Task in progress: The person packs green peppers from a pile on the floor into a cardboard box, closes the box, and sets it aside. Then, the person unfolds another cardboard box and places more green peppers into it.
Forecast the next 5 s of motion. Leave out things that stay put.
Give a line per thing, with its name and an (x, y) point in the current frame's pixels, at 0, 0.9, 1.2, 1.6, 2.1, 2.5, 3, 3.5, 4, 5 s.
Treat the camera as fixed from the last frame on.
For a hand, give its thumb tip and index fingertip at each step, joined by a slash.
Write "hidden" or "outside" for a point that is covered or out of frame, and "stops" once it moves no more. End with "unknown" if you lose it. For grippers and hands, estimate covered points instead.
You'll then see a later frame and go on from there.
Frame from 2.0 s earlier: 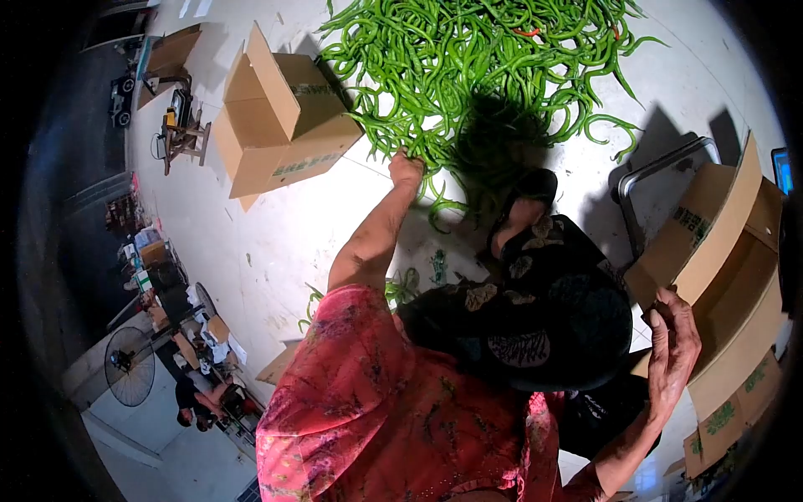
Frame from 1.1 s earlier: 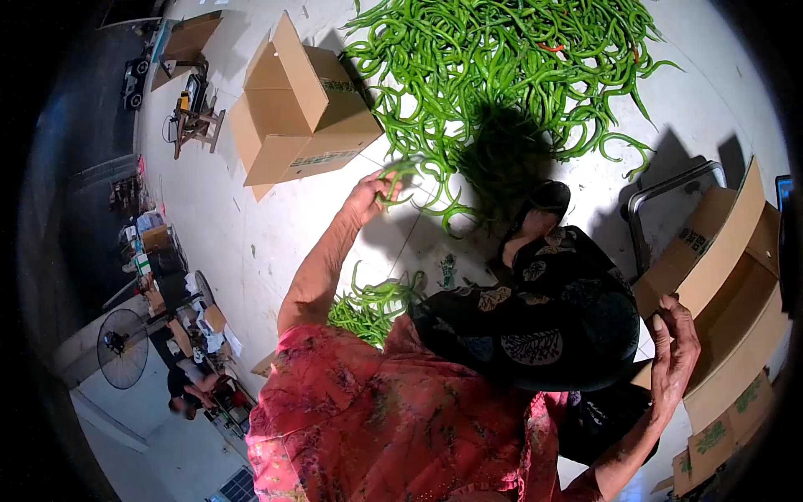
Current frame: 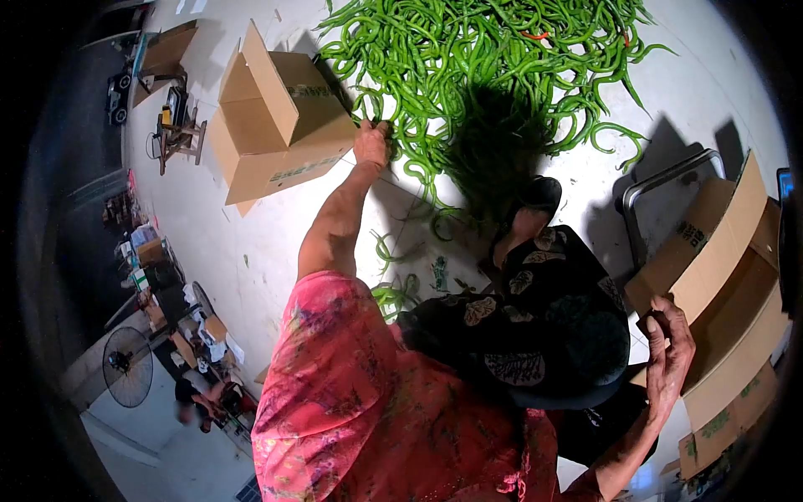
open cardboard box: (715, 286) (715, 286) (715, 286) (715, 286) (715, 286) (715, 286) (727, 291) (720, 285) (727, 269) (728, 277)
few green peppers: (376, 125) (385, 251) (430, 214) (474, 171) (503, 88) hidden hidden hidden hidden hidden
left hand: (385, 140)/(385, 128) (385, 233)/(369, 229) (427, 219)/(425, 217) (486, 161)/(477, 154) (504, 92)/(504, 80) (532, 158)/(531, 154) (514, 181)/(520, 175) (488, 220)/(495, 209) (512, 191)/(520, 178) (523, 87)/(555, 65)
right hand: (655, 319)/(657, 304) (651, 314)/(654, 298) (652, 318)/(656, 303) (650, 328)/(656, 306) (651, 325)/(678, 278) (670, 315)/(722, 295) (690, 318)/(695, 303) (668, 317)/(679, 307) (682, 293)/(697, 273) (672, 320)/(706, 264)

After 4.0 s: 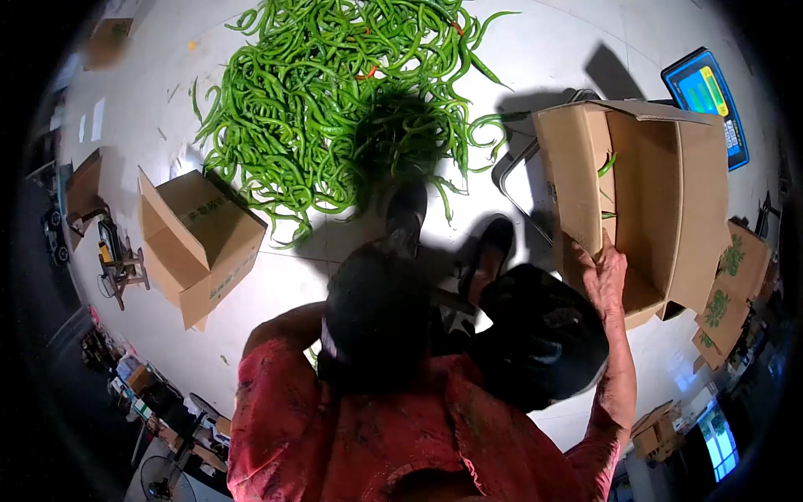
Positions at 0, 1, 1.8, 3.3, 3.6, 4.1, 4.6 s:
bunch of long green peppers: hidden (361, 114) (299, 109) (379, 177) (333, 165) (262, 209) (360, 330)
pair of long green peppers: hidden hidden hidden (602, 214) (673, 237) (669, 238) hidden
left hand: (399, 226)/(402, 211) (370, 133)/(388, 100) (307, 99)/(288, 49) (334, 101)/(377, 79) (250, 89)/(285, 61) (156, 161)/(222, 85) (282, 374)/(470, 162)
right hand: (584, 253)/(596, 227) (485, 345)/(499, 292) (507, 304)/(510, 268) (613, 239)/(577, 187) (717, 248)/(693, 175) (677, 215)/(695, 198) (705, 174)/(553, 16)

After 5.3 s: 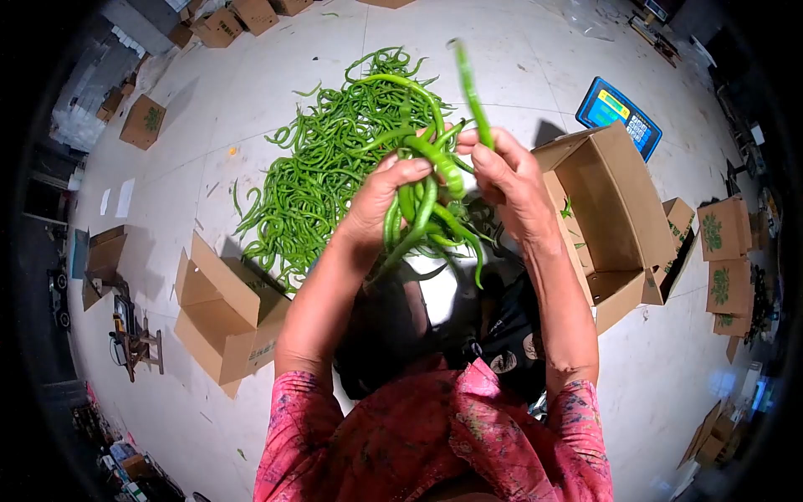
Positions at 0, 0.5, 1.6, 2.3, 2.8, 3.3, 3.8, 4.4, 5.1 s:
bunch of long green peppers: (424, 195) (448, 198) (434, 195) (449, 200) (470, 197) (430, 192) (478, 188) (472, 190) (527, 175)
left hand: (428, 163)/(441, 135) (475, 187)/(473, 157) (404, 128)/(432, 118) (424, 140)/(446, 119) (459, 149)/(469, 119) (429, 140)/(438, 116) (456, 154)/(462, 117) (448, 119)/(463, 118) (473, 157)/(483, 138)
right hand: (471, 150)/(465, 141) (503, 142)/(500, 142) (473, 200)/(448, 187) (478, 197)/(474, 181) (487, 182)/(486, 172) (520, 168)/(517, 159) (478, 186)/(474, 162) (449, 201)/(466, 146) (538, 202)/(514, 158)

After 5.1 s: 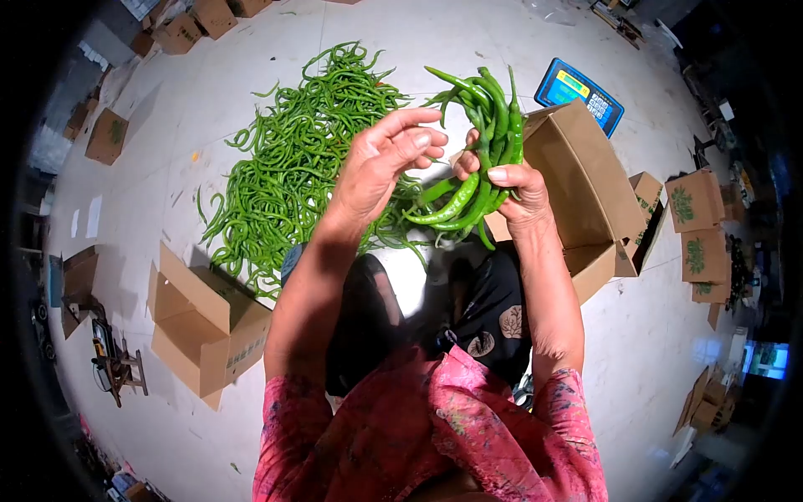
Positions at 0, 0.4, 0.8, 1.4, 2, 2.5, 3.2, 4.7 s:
bunch of long green peppers: (483, 151) (467, 146) (459, 135) (558, 118) (544, 199) stops
curved green pepper: hidden hidden (444, 147) (400, 89) hidden hidden hidden hidden
bunch of long green peppers: hidden hidden hidden hidden hidden hidden (386, 197) (324, 138)
left hand: (426, 135)/(436, 117) (447, 139)/(448, 125) (430, 130)/(435, 126) (349, 93)/(366, 86) (380, 153)/(385, 145) (338, 280)/(338, 276) (389, 216)/(407, 186) (334, 139)/(338, 120)
right hand: (495, 175)/(469, 135) (452, 176)/(447, 135) (442, 177)/(442, 139) (532, 147)/(536, 131) (545, 206)/(565, 183) (522, 203)/(530, 177) (511, 193)/(518, 179) (509, 171)/(516, 150)

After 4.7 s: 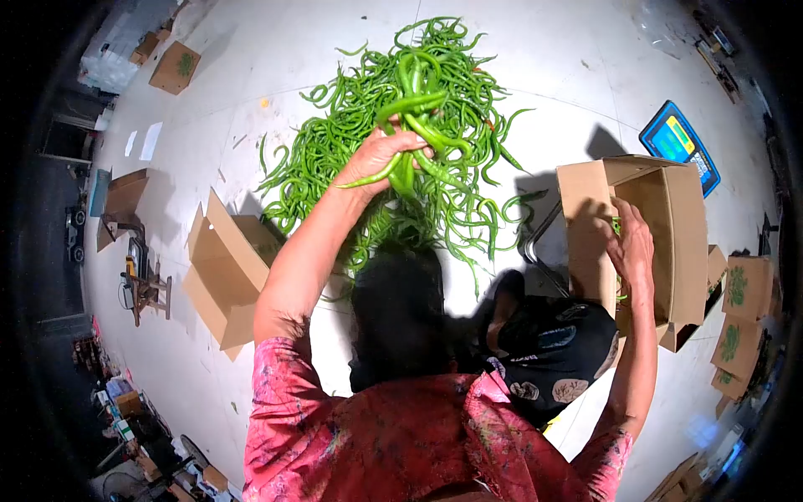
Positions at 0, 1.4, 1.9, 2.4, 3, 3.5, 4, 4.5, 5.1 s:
bunch of long green peppers: (412, 132) (467, 132) (543, 162) (512, 164) (540, 185) (506, 195) (508, 188) (504, 191) (432, 120)
small handful of green peppers: hidden (634, 218) (609, 207) (631, 234) (607, 197) (646, 204) (641, 247) (632, 289) hidden
left hand: (423, 137)/(431, 114) (503, 133)/(494, 104) (544, 184)/(536, 155) (518, 185)/(514, 153) (532, 215)/(549, 157) (524, 193)/(521, 144) (508, 140)/(529, 143) (504, 128)/(529, 105) (431, 100)/(425, 76)
right hand: (602, 222)/(616, 200) (619, 186)/(604, 159) (552, 175)/(556, 166) (653, 189)/(640, 176) (555, 182)/(559, 166) (649, 174)/(642, 165) (644, 252)/(679, 231) (496, 267)/(480, 243) (610, 235)/(600, 233)

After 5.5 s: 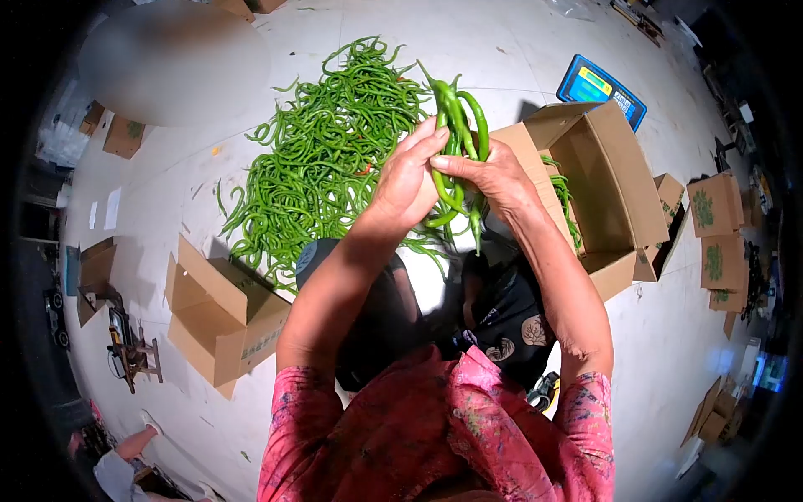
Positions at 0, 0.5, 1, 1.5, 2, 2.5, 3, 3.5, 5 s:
bunch of long green peppers: (457, 151) (478, 140) (553, 121) (564, 185) hidden hidden hidden hidden (578, 197)
bunch of long green peppers: hidden hidden hidden hidden hidden hidden (298, 190) (313, 175) (404, 132)
left hand: (444, 131)/(459, 112) (440, 130)/(452, 122) (488, 141)/(487, 128) (484, 217)/(496, 196) (277, 229)/(270, 225) (301, 189)/(273, 182) (311, 192)/(283, 174) (317, 189)/(298, 164) (376, 115)/(405, 115)
right hand: (438, 163)/(439, 144) (475, 144)/(466, 133) (504, 147)/(505, 126) (577, 192)/(586, 171) (444, 232)/(438, 200) (432, 226)/(423, 204) (424, 224)/(419, 202) (434, 218)/(424, 192) (424, 197)/(428, 147)

